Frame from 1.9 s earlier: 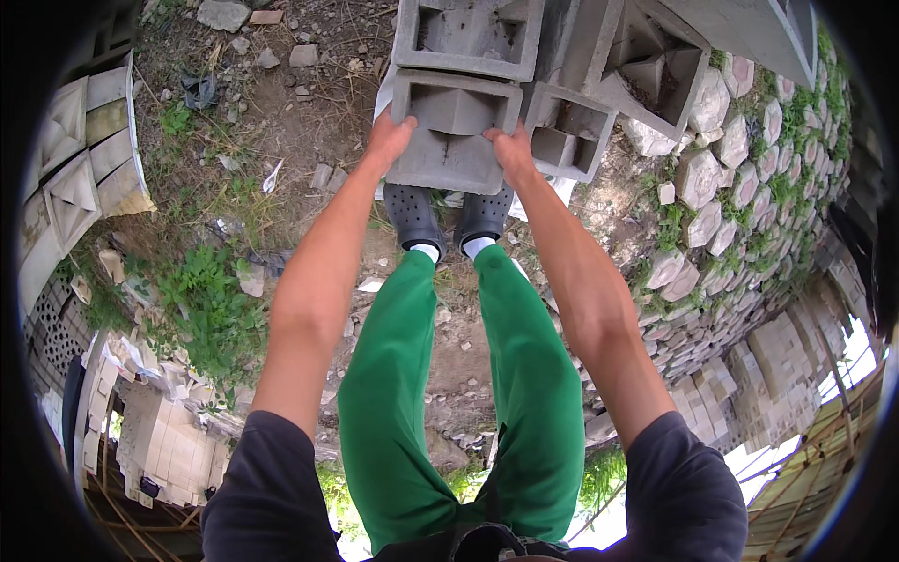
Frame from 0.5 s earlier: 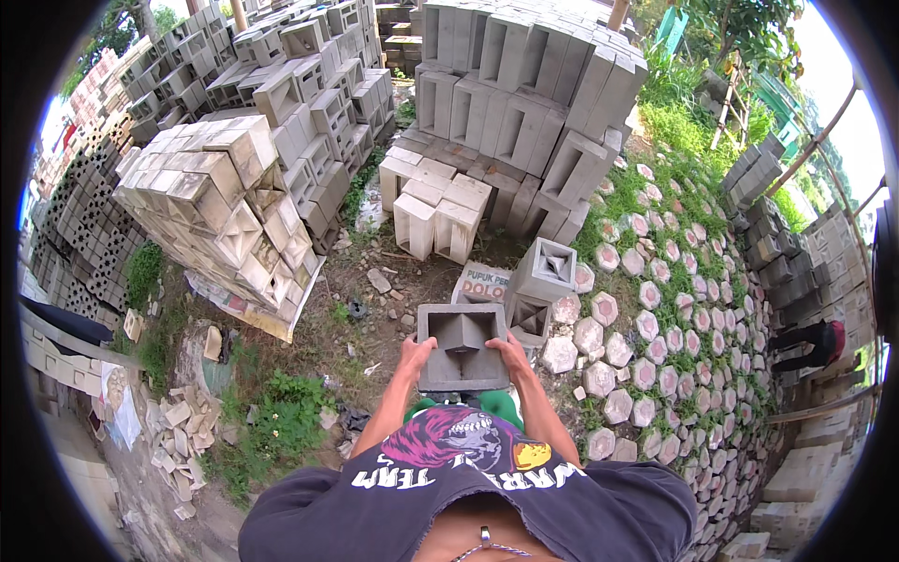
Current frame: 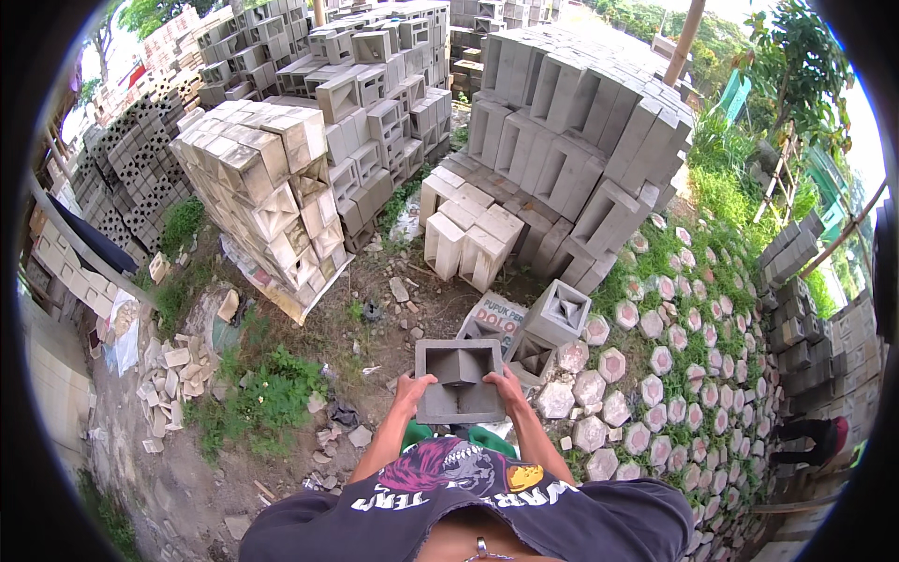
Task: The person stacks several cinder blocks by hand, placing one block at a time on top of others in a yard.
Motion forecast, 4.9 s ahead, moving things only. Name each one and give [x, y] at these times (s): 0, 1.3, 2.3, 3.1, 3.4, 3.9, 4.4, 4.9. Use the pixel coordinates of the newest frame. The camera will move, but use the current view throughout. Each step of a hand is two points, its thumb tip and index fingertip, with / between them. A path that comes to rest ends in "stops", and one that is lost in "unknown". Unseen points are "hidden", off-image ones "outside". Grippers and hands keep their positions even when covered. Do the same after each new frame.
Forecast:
gray square cinder block with curved insert: [459, 379] [370, 528] outside outside outside outside outside hidden
left hand: [435, 379]/[430, 377] [375, 554]/[370, 552] outside outside outside outside outside unknown
right hand: [487, 377]/[489, 360] [362, 506]/[347, 493] outside outside outside outside outside unknown

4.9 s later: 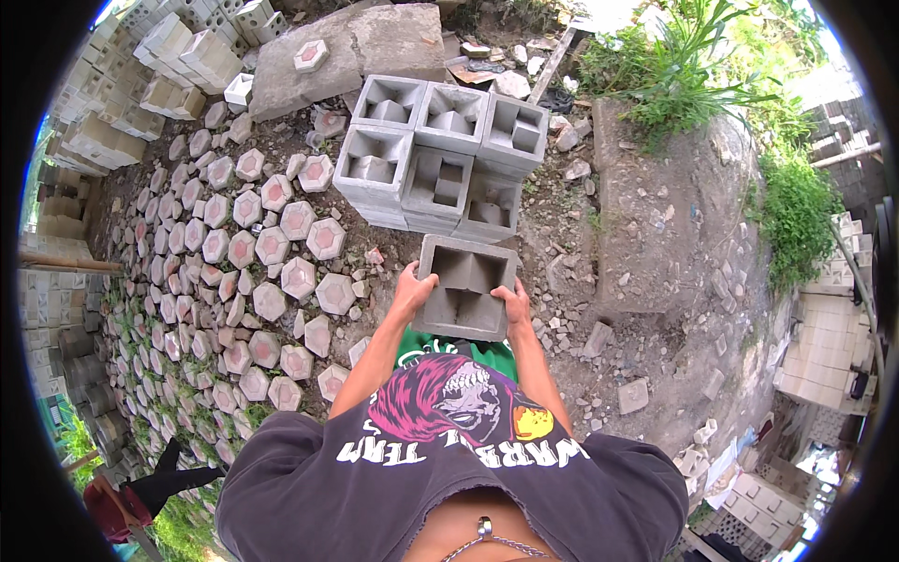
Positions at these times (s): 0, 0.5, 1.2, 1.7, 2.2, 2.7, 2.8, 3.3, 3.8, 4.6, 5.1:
gray square cinder block with curved insert: [465, 287] [468, 214] [464, 179] [464, 178] [464, 180] [463, 182] [463, 183] [443, 176] stops
left hand: [435, 281]/[422, 263] [440, 220]/[425, 210] [439, 187]/[431, 178] [438, 185]/[431, 178] [447, 191]/[423, 190] [447, 215]/[442, 222] [448, 216]/[443, 221] [428, 206]/[422, 213] [407, 190]/[411, 202] [400, 181]/[402, 200] [428, 203]/[421, 226]
right hand: [495, 292]/[508, 273] [493, 229]/[504, 217] [486, 198]/[495, 192] [486, 196]/[494, 191] [486, 195]/[493, 194] [486, 188]/[497, 187] [487, 191]/[498, 190] [468, 186]/[481, 184] [464, 175]/[473, 180] [460, 181]/[467, 182] [464, 211]/[475, 212]

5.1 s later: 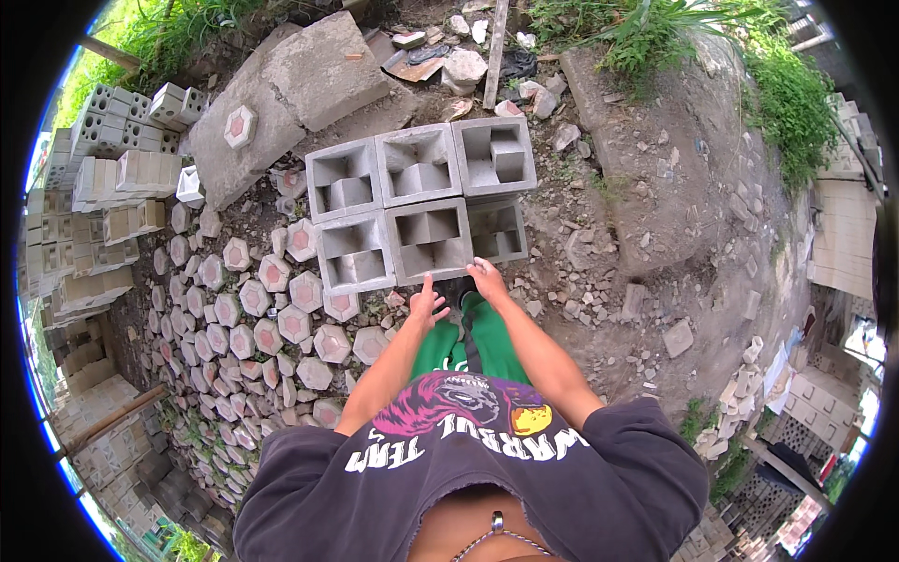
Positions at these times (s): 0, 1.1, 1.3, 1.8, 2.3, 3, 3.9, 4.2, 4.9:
left hand: [430, 274]/[431, 291] [552, 360]/[528, 358] [581, 376]/[558, 382] [613, 427]/[615, 414] [616, 447]/[616, 436] [637, 476]/[636, 472] [570, 546]/[569, 543] [559, 553]/[559, 550] outside
right hand: [469, 265]/[479, 254] [577, 384]/[566, 377] [590, 407]/[573, 404] [613, 446]/[614, 438] [598, 470]/[597, 465] [600, 498]/[595, 495] [550, 550]/[543, 548] [541, 555]/[535, 552] outside

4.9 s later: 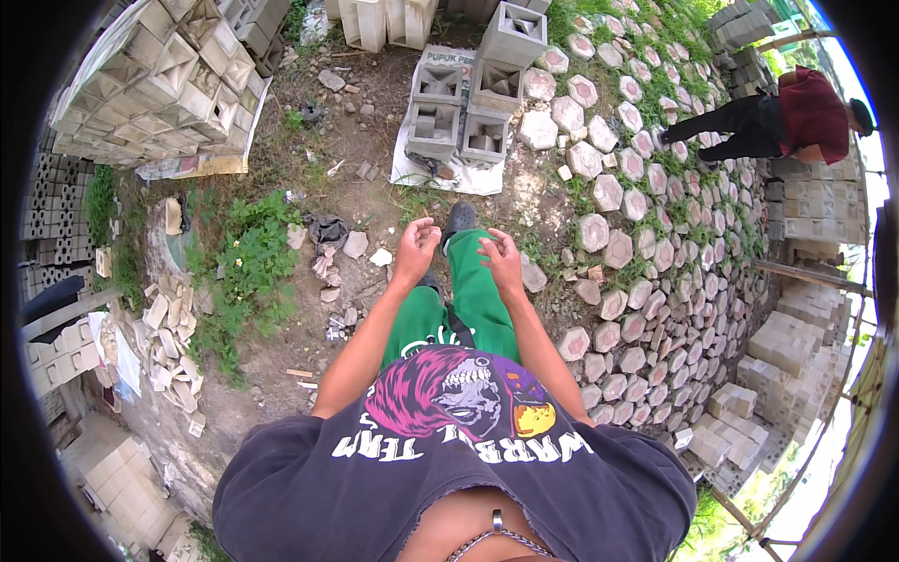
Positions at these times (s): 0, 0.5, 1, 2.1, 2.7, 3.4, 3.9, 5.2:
gray square cinder block with stepped insert: [433, 128] [433, 128] [433, 128] [439, 140] [429, 73] [433, 71] [422, 116] [458, 382]
left hand: [437, 228]/[431, 218] [432, 164]/[422, 163] [422, 131]/[403, 131] [422, 128]/[409, 138] [400, 68]/[386, 78] [404, 82]/[388, 88] [408, 140]/[384, 158] [490, 401]/[491, 403]
right hand: [485, 239]/[490, 230] [484, 150]/[487, 151] [458, 135]/[466, 140] [458, 142]/[465, 137] [462, 64]/[477, 61] [461, 50]/[451, 46] [441, 89]/[418, 82] [423, 359]/[406, 372]

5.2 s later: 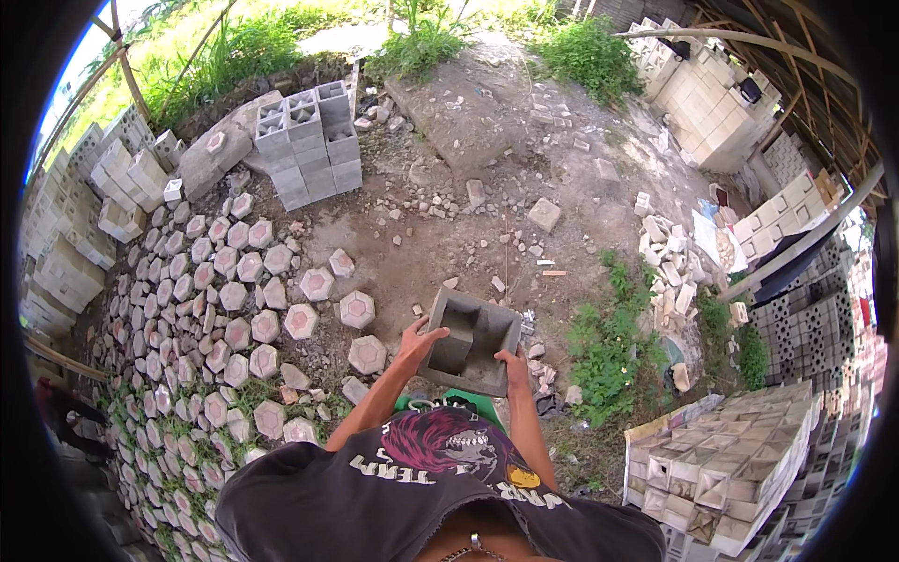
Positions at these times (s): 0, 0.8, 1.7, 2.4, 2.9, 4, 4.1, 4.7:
gray square cinder block with stepped insert: [471, 341] [469, 263] [395, 195] [377, 150] [362, 128] [352, 134] stops
left hand: [450, 333]/[434, 318] [450, 255]/[431, 254] [376, 191]/[363, 199] [360, 146]/[349, 157] [348, 125]/[341, 134] [341, 133]/[336, 141] [341, 132]/[336, 140] [332, 155]/[336, 164]
right hand: [499, 356]/[505, 338] [496, 265]/[492, 255] [417, 191]/[416, 186] [393, 144]/[393, 143] [377, 123]/[380, 124] [364, 128]/[367, 130] [364, 128]/[367, 130] [369, 118]/[364, 129]

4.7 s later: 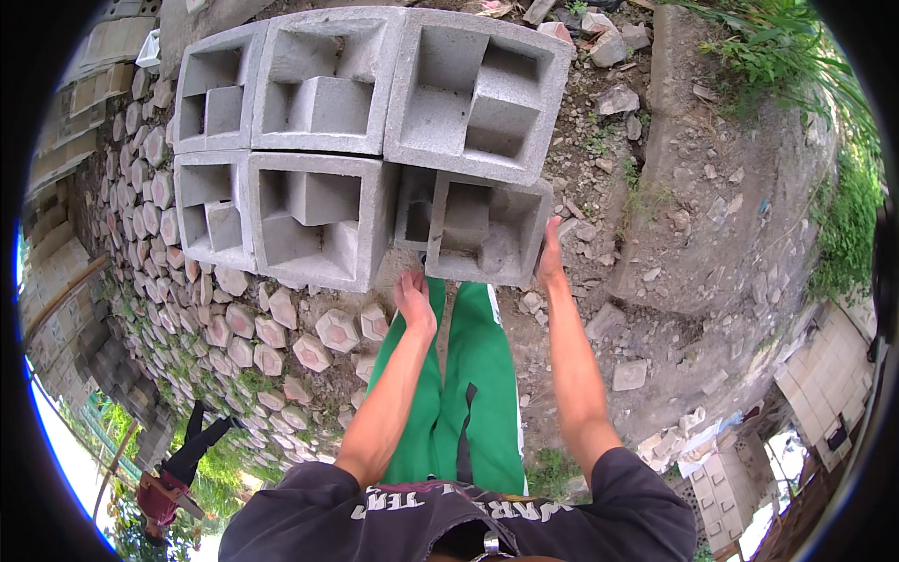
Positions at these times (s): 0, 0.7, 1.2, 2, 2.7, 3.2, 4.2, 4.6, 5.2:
gray square cinder block with stepped insert: [486, 229] [481, 226] [450, 221] stops
left hand: [403, 268]/[410, 263] [399, 250]/[433, 230] [407, 229]/[414, 213] [423, 236]/[412, 214] [418, 227]/[414, 205] [403, 277]/[415, 281] [511, 335]/[505, 359] [574, 405]/[552, 419] [615, 428]/[589, 426]
right hand: [558, 215]/[530, 203] [548, 208]/[519, 198] [523, 202]/[497, 193] [521, 242]/[491, 234] [497, 241]/[478, 230] [502, 254]/[492, 252] [575, 401]/[547, 413] [593, 434]/[569, 427] [594, 463]/[568, 451]

